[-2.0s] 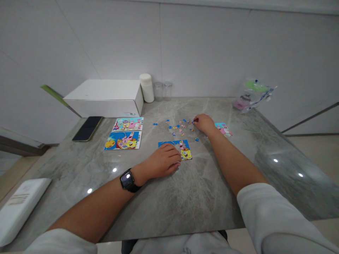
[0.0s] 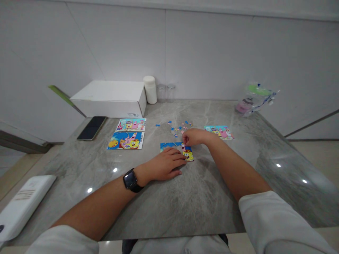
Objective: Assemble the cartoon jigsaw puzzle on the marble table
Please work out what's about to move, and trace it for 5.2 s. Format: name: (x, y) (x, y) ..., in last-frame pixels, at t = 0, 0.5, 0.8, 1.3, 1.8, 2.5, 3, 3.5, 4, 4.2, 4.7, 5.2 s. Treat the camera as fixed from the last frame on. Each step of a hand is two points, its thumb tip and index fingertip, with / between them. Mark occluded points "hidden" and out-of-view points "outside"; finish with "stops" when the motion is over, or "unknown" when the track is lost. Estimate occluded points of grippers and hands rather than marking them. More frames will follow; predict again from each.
small multicolored jigsaw piece: (184, 143) (189, 134) (193, 132) stops
small cartoon jigsaw piece: hidden hidden hidden hidden hidden hidden hidden hidden hidden (179, 125) (173, 126) (171, 126)
left hand: (182, 175)/(189, 165) (182, 174)/(189, 166) (182, 171)/(189, 165) (174, 150)/(181, 148) (157, 135)/(159, 132) (153, 132)/(156, 130) (158, 124)/(160, 122) (175, 124)/(176, 122) (179, 124)/(183, 124) (177, 125)/(180, 125) (174, 126)/(173, 125) (171, 126)/(172, 125)
right hand: (188, 146)/(185, 146) (190, 137)/(188, 137) (193, 142)/(192, 143) (191, 155)/(188, 156) (192, 151)/(189, 152) (201, 121)/(198, 118) (194, 129)/(189, 126) (191, 135)/(185, 136) (193, 132)/(185, 130) stops

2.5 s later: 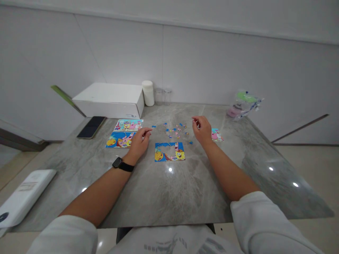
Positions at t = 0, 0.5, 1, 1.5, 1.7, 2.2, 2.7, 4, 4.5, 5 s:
small cartoon jigsaw piece: hidden hidden hidden hidden (174, 127) (169, 127) (167, 127) (170, 150) (174, 155) (174, 155)
left hand: (149, 133)/(152, 130) (154, 126)/(156, 124) (170, 126)/(171, 124) (174, 126)/(178, 126) (172, 126)/(175, 126) (169, 127)/(169, 127) (167, 128)/(167, 127) (170, 150)/(170, 148) (171, 161)/(172, 161) (172, 162)/(174, 163)
right hand: (193, 123)/(191, 121) (187, 130)/(184, 128) (184, 136)/(179, 137) (186, 134)/(180, 132) (186, 134)/(181, 133) (187, 132)/(181, 132) (187, 132)/(182, 131) (173, 151)/(170, 151) (175, 153)/(174, 154) (176, 154)/(173, 155)

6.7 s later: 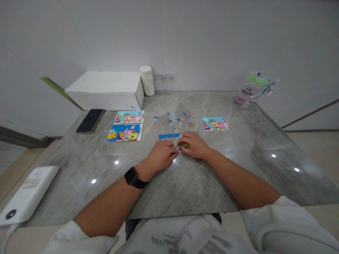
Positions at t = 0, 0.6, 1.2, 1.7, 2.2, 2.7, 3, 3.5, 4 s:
left hand: (177, 154)/(179, 155) (177, 155)/(178, 155) (177, 155)/(178, 155) (177, 154)/(178, 155) (177, 154)/(178, 155) (177, 154)/(178, 155) (178, 159)/(178, 156) (179, 160)/(176, 158) (174, 145)/(174, 148)

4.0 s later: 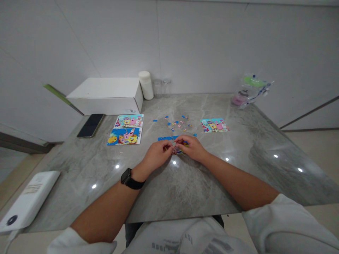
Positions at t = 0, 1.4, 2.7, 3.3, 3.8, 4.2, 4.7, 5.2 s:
small pinkish jigsaw piece: hidden hidden (184, 117) (170, 141) (172, 144) (175, 144) (173, 148) (171, 149)
left hand: (173, 147)/(173, 150) (164, 117)/(166, 115) (183, 118)/(183, 117) (170, 141)/(171, 139) (171, 143)/(172, 143) (164, 139)/(167, 138) (167, 149)/(168, 150) (170, 152)/(169, 152)
right hand: (176, 145)/(173, 143) (189, 130)/(185, 129) (193, 127)/(190, 126) (178, 141)/(174, 141) (174, 144)/(172, 144) (176, 143)/(175, 144) (175, 147)/(173, 147) (174, 149)/(172, 149)

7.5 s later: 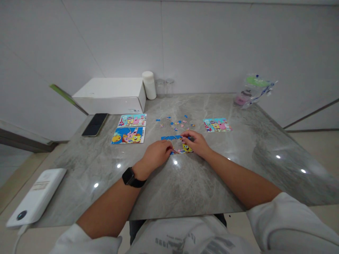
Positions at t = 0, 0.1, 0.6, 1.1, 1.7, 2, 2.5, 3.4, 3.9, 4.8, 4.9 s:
small blue and pink jigsaw piece: (176, 129) (176, 129) (176, 129) (176, 129) (170, 131) (169, 138) (170, 143) (171, 144) stops
left hand: (172, 150)/(173, 151) (171, 149)/(173, 150) (163, 141)/(167, 141) (163, 143)/(163, 141) (166, 147)/(164, 147) (169, 149)/(166, 151) (174, 153)/(168, 153) stops
right hand: (182, 139)/(180, 137) (183, 139)/(180, 137) (182, 138)/(180, 138) (182, 139)/(179, 139) (171, 130)/(168, 131) (172, 138)/(168, 139) (172, 143)/(170, 143) stops

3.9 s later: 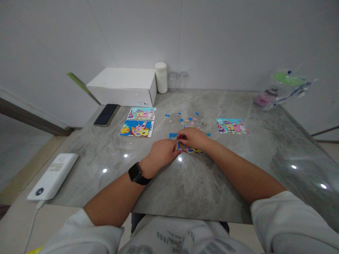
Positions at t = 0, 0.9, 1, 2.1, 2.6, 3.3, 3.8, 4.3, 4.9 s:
small multicolored jigsaw piece: (204, 124) (204, 124) (204, 124) (204, 124) (204, 124) (203, 124) (192, 127) (180, 140) (180, 143)
left hand: (181, 151)/(175, 150) (180, 151)/(174, 151) (180, 151)/(174, 151) (180, 151)/(173, 152) (181, 151)/(181, 152) (179, 144)/(180, 146) (176, 144)/(176, 146) (176, 147)/(175, 149) (178, 150)/(177, 149)
right hand: (180, 141)/(177, 140) (180, 142)/(178, 141) (180, 142)/(178, 141) (182, 140)/(180, 138) (206, 113)/(204, 110) (205, 125)/(203, 124) (194, 129)/(191, 128) (182, 140)/(180, 139) (181, 141)/(179, 141)

